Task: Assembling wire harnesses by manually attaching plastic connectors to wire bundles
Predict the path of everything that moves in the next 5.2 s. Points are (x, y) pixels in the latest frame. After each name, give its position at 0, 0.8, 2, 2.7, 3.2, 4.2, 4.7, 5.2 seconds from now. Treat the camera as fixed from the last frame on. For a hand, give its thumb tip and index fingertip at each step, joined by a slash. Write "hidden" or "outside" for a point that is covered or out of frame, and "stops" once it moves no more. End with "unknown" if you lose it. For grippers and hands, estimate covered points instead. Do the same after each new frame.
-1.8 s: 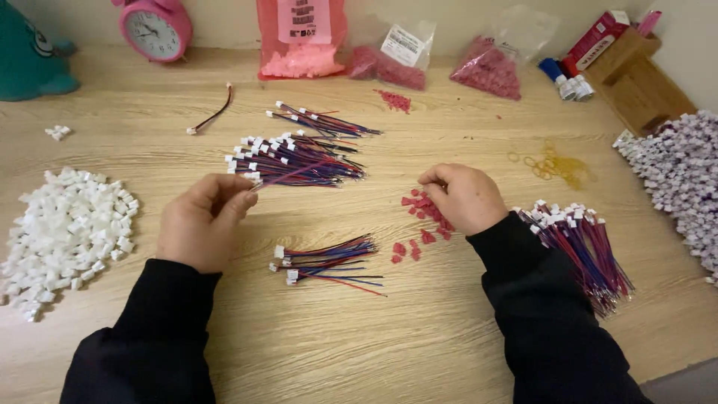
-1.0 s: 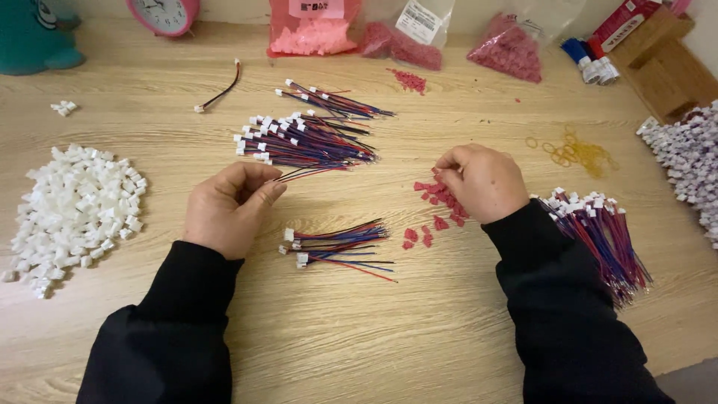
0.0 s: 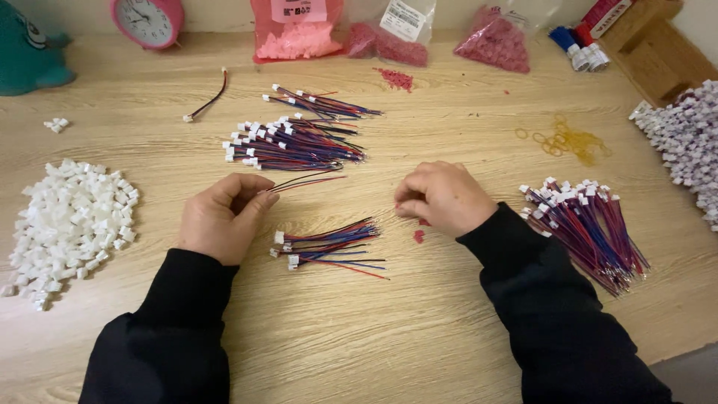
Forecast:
wire lead with white connector: (303, 181) (306, 183) (311, 190) (301, 187) (287, 186) (310, 194) (311, 194) (320, 195)
small red plastic clip: hidden hidden hidden hidden (285, 184) (283, 197) (282, 201) (282, 204)
left hand: (271, 196)/(270, 185) (274, 201)/(273, 189) (277, 201)/(279, 189) (271, 191)/(271, 180) (275, 189)/(267, 174) (282, 197)/(276, 171) stops
right hand: (397, 211)/(399, 202) (416, 173)/(415, 165) (371, 168)/(373, 159) (321, 178)/(316, 173) (289, 185)/(281, 175) (281, 195)/(273, 189) (277, 198)/(275, 187) (282, 200)/(273, 194)

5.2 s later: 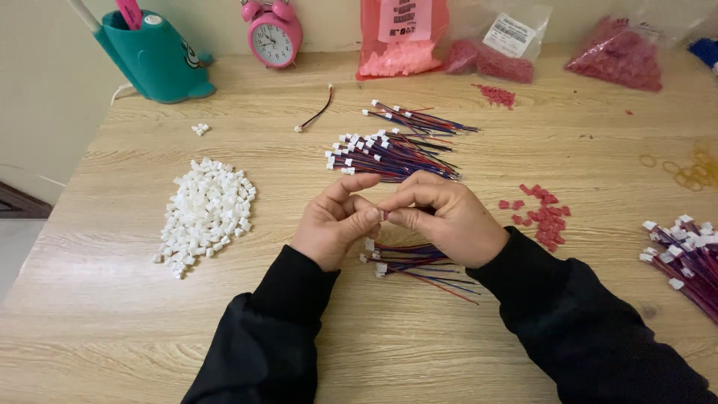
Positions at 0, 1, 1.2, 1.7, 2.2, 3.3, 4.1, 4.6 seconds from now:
wire lead with white connector: (420, 210) (375, 268) stops
wire lead with white connector: hidden hidden (389, 179) (389, 182) (373, 177) (393, 190) (403, 198) (402, 200)
left hand: (379, 213)/(374, 180) (355, 188)/(358, 168) (354, 189)/(357, 173) (357, 194)/(356, 188) (339, 183)/(340, 174) (355, 188)/(350, 177) (362, 193)/(359, 178) (365, 197)/(360, 179)
right hand: (387, 211)/(380, 205) (383, 251)/(376, 247) (487, 190)/(484, 184) (509, 199)/(510, 197) (491, 220)/(499, 220) (368, 196)/(368, 187) (366, 195)/(362, 188) (366, 201)/(364, 192)

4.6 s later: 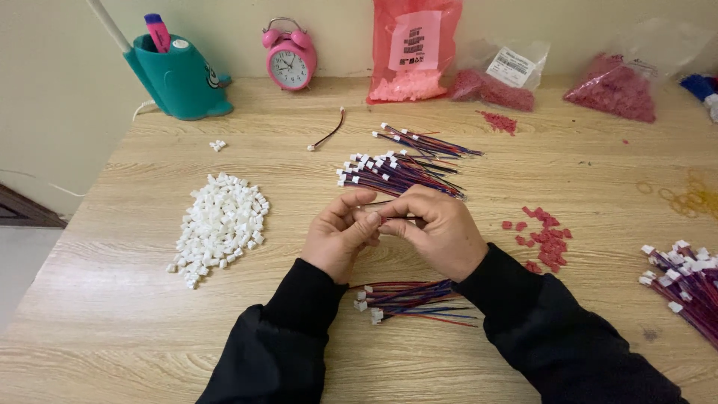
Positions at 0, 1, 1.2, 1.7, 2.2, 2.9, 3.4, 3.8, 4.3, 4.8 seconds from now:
wire lead with white connector: (412, 220) (413, 223) (416, 222) (409, 274) stops
small red plastic clip: hidden hidden hidden hidden (510, 224) hidden hidden hidden (392, 215) (384, 218)
left hand: (376, 215)/(371, 198) (383, 230)/(385, 206) (374, 220)/(369, 191) (370, 224)/(369, 211) (368, 219)/(368, 210) (374, 205)/(377, 197) (367, 205)/(370, 191) (370, 208)/(372, 196) stops
right hand: (379, 220)/(377, 211) (381, 233)/(383, 228) (384, 228)/(383, 224) (510, 214)/(507, 211) (509, 230)/(512, 222) (510, 215)/(512, 210) (395, 212)/(399, 208) (397, 211)/(390, 201) (392, 226)/(390, 208) (392, 225)/(384, 216)

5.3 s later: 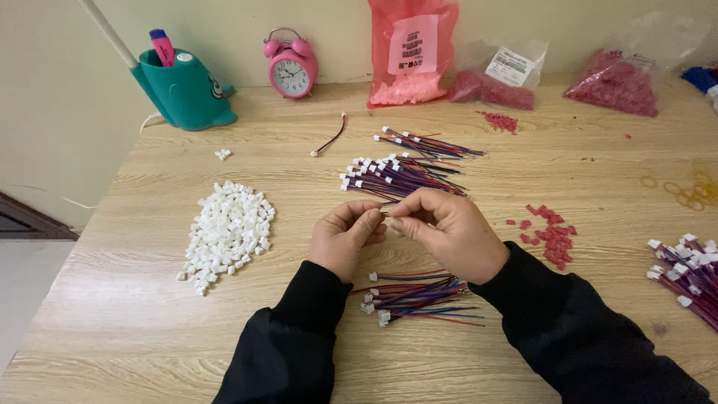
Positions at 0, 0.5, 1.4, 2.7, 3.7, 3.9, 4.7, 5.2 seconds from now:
wire lead with white connector: (388, 206) (389, 208) (416, 225) (415, 227) (417, 228) (418, 229) (416, 224) (414, 259)
small red plastic clip: (387, 217) (386, 221) (392, 221) (385, 219) (390, 237) (390, 237) (389, 232) hidden
left hand: (376, 212)/(377, 207) (377, 213)/(375, 204) (379, 218)/(377, 199) (378, 218)/(384, 218) (384, 234)/(388, 231) (386, 235)/(389, 232) (386, 231)/(391, 227) (375, 241)/(376, 249)
right hand: (396, 222)/(390, 216) (395, 230)/(389, 218) (393, 224)/(388, 215) (389, 219)/(380, 213) (391, 237)/(394, 232) (390, 240)/(393, 234) (388, 229)/(385, 224) (482, 171)/(477, 163)

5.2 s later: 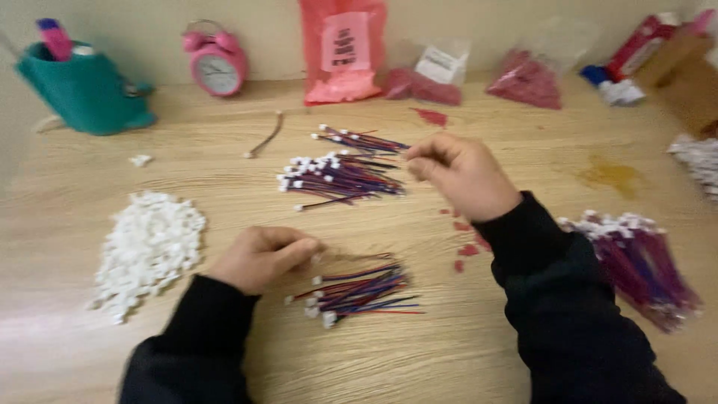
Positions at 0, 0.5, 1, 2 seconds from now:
wire lead with white connector: (357, 256) (354, 273) stops
wire lead with white connector: (334, 201) (334, 201) (323, 207) (354, 222)
left hand: (313, 242)/(316, 250) (305, 223)/(294, 201) (295, 220)/(294, 215) (324, 219)/(325, 203)
right hand: (412, 164)/(407, 156) (441, 213)/(446, 209) (432, 194)/(444, 193) (336, 229)/(333, 222)

